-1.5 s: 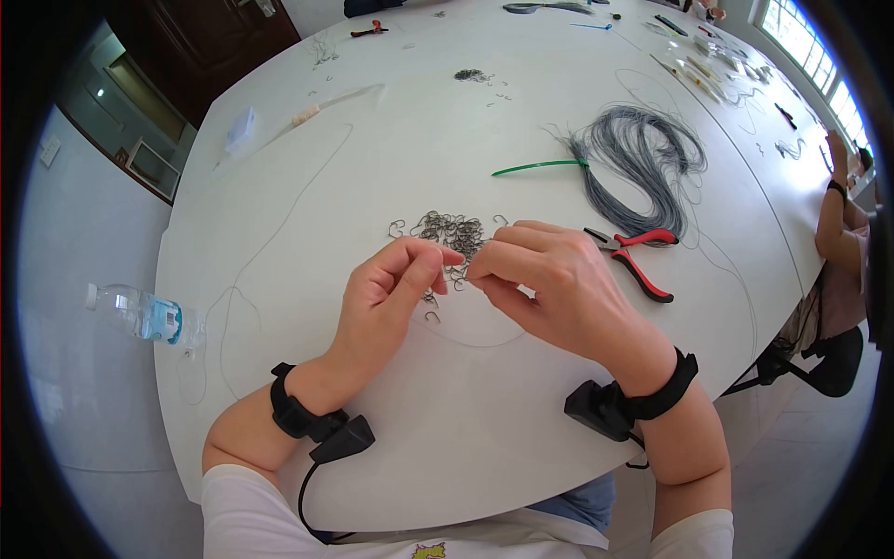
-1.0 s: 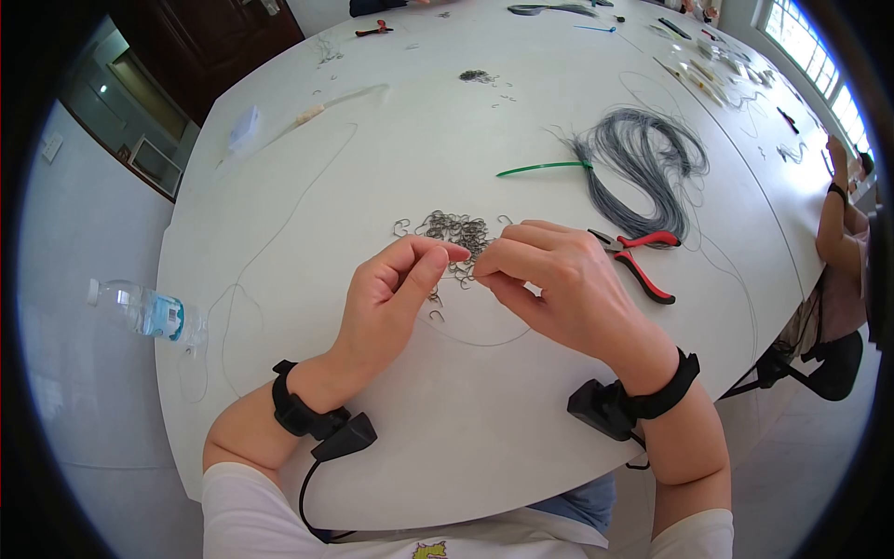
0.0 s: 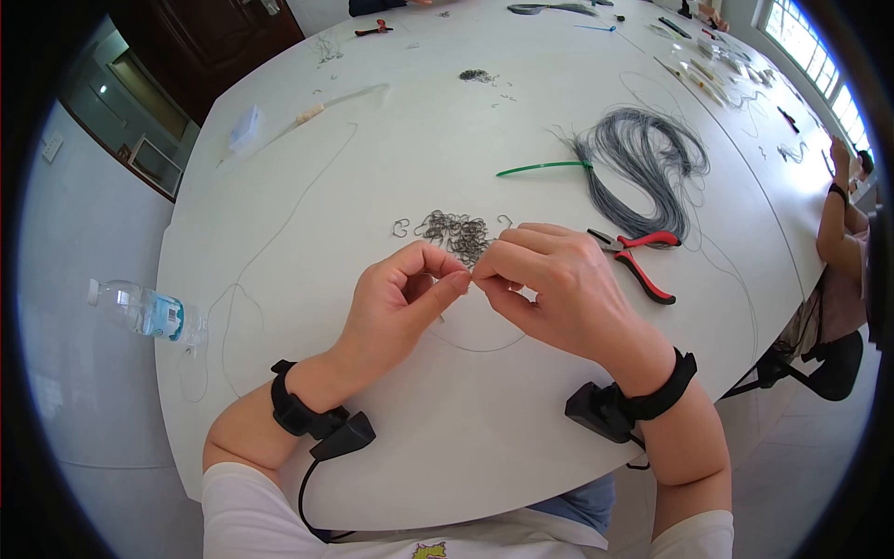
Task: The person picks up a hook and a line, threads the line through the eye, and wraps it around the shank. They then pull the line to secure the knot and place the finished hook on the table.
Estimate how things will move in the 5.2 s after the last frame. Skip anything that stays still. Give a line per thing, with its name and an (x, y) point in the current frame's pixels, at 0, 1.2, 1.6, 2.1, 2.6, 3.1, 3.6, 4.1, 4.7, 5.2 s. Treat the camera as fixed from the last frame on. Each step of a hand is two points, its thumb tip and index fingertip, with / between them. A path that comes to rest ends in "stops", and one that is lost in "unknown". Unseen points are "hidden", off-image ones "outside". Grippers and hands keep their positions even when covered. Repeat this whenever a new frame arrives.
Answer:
left hand: (463, 277)/(457, 282) (463, 279)/(457, 282) (462, 282)/(457, 283) (465, 283)/(459, 286) (461, 285)/(455, 285) (459, 283)/(454, 283) (461, 287)/(454, 288) (439, 259)/(460, 270) (460, 286)/(459, 278) (461, 282)/(454, 282)
right hand: (493, 281)/(502, 278) (513, 283)/(494, 278) (515, 284)/(496, 280) (504, 295)/(491, 285) (504, 272)/(500, 263) (513, 286)/(497, 263) (491, 289)/(487, 280) (498, 275)/(498, 278) (496, 273)/(498, 277) (494, 281)/(490, 266)

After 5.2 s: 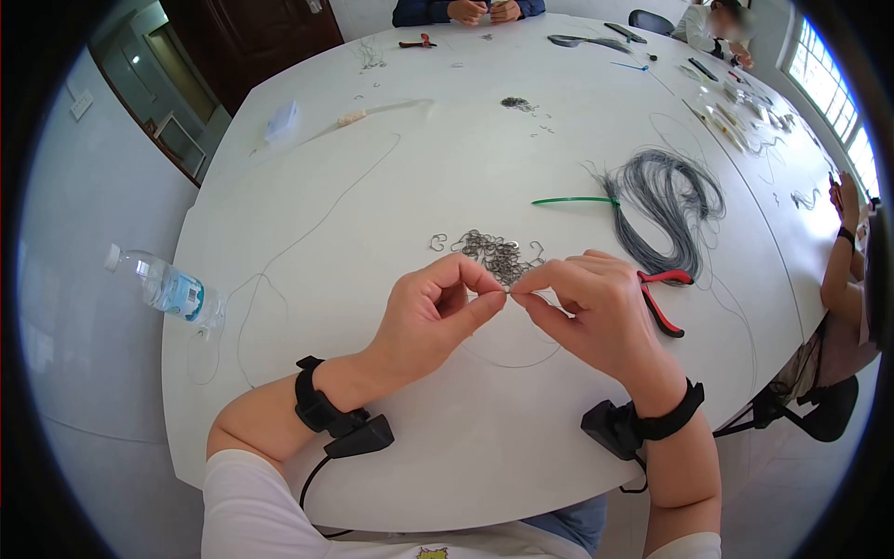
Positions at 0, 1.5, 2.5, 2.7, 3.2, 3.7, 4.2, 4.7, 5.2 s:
left hand: (498, 298)/(491, 298) (498, 304)/(491, 303) (500, 304)/(494, 303) (500, 305)/(494, 304) (496, 305)/(486, 306) (494, 303)/(484, 307) (495, 300)/(486, 303) (497, 289)/(503, 280) (496, 299)/(493, 300)
right hand: (529, 300)/(529, 287) (532, 293)/(533, 293) (536, 297)/(542, 297) (536, 297)/(542, 297) (549, 293)/(538, 273) (525, 301)/(529, 290) stops

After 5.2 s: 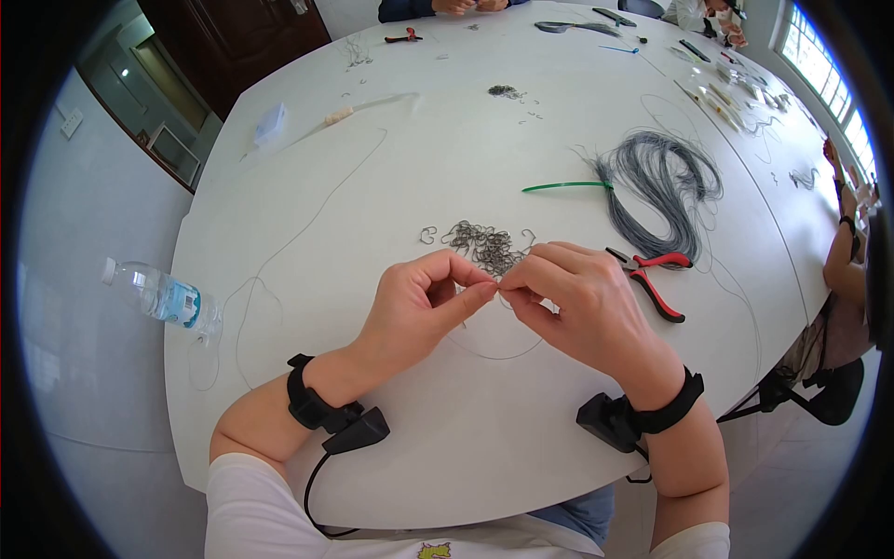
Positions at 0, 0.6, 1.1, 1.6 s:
right hand: (516, 294)/(524, 289) (523, 294)/(519, 284) (520, 301)/(512, 286) (522, 287)/(521, 270)

